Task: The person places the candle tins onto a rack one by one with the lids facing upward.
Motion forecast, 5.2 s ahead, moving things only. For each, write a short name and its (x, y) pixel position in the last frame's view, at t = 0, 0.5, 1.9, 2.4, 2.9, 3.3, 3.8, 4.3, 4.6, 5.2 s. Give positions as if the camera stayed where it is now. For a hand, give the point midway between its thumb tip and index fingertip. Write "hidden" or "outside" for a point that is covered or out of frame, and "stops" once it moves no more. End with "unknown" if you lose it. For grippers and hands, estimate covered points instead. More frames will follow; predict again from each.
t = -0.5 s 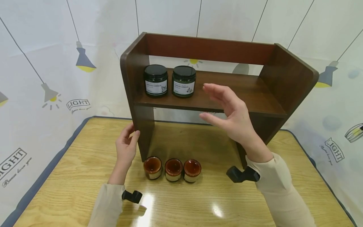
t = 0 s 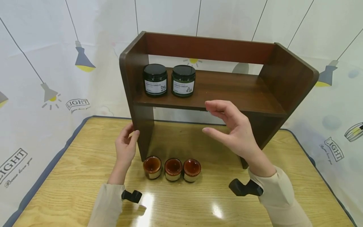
amber candle jar with black lid: (192, 170) (192, 170) (192, 170) (192, 170) (192, 170) (192, 170) (192, 170) (193, 169) (197, 165) (203, 162)
right hand: (206, 119) (203, 138) (196, 164) (195, 166) (193, 169) (192, 169) (193, 167) (194, 167) (197, 163) (202, 160)

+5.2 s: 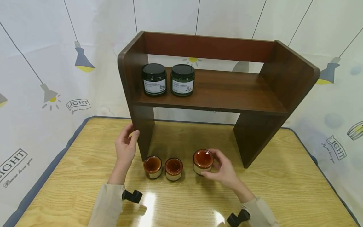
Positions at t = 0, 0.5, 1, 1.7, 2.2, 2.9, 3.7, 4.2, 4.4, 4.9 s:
amber candle jar with black lid: (202, 162) (208, 158) (213, 155) (219, 150) (225, 145) (232, 138) (236, 129) (234, 123) (235, 120) (235, 117)
right hand: (203, 160) (207, 156) (213, 153) (218, 148) (223, 142) (230, 135) (236, 124) (234, 114) (238, 112) (232, 108)

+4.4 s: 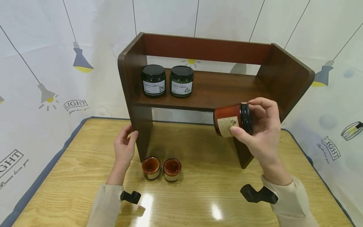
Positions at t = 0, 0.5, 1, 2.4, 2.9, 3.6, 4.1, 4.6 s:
amber candle jar with black lid: (233, 120) (234, 118) (231, 112) (220, 89) (214, 86) (209, 85) stops
right hand: (237, 113) (230, 109) (227, 106) (214, 82) (208, 79) (203, 78) stops

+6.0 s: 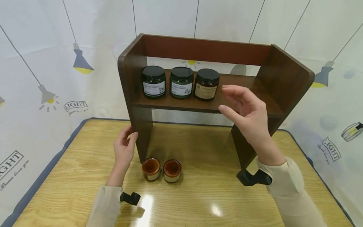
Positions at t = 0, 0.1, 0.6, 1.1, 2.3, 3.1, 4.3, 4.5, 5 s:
right hand: (221, 99) (220, 103) (212, 119) (201, 133) (188, 154) (179, 162) (172, 168) stops

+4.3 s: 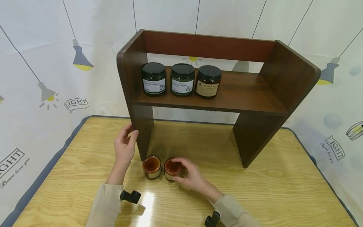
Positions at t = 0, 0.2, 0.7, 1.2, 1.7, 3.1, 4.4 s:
amber candle jar with black lid: (172, 169) (172, 169) (172, 169) (173, 170) (174, 170) (191, 159) (229, 137)
right hand: (173, 167) (173, 167) (173, 167) (172, 168) (174, 168) (190, 155) (232, 130)

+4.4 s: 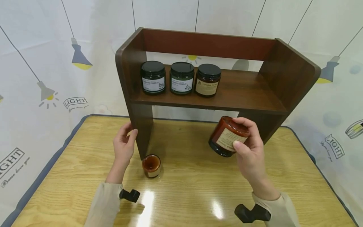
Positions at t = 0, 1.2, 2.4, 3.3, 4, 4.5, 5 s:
amber candle jar with black lid: (229, 136) (260, 115) (260, 93) (252, 88) (241, 86) (238, 85) (236, 82)
right hand: (232, 129) (260, 110) (261, 88) (244, 78) (232, 78) stops

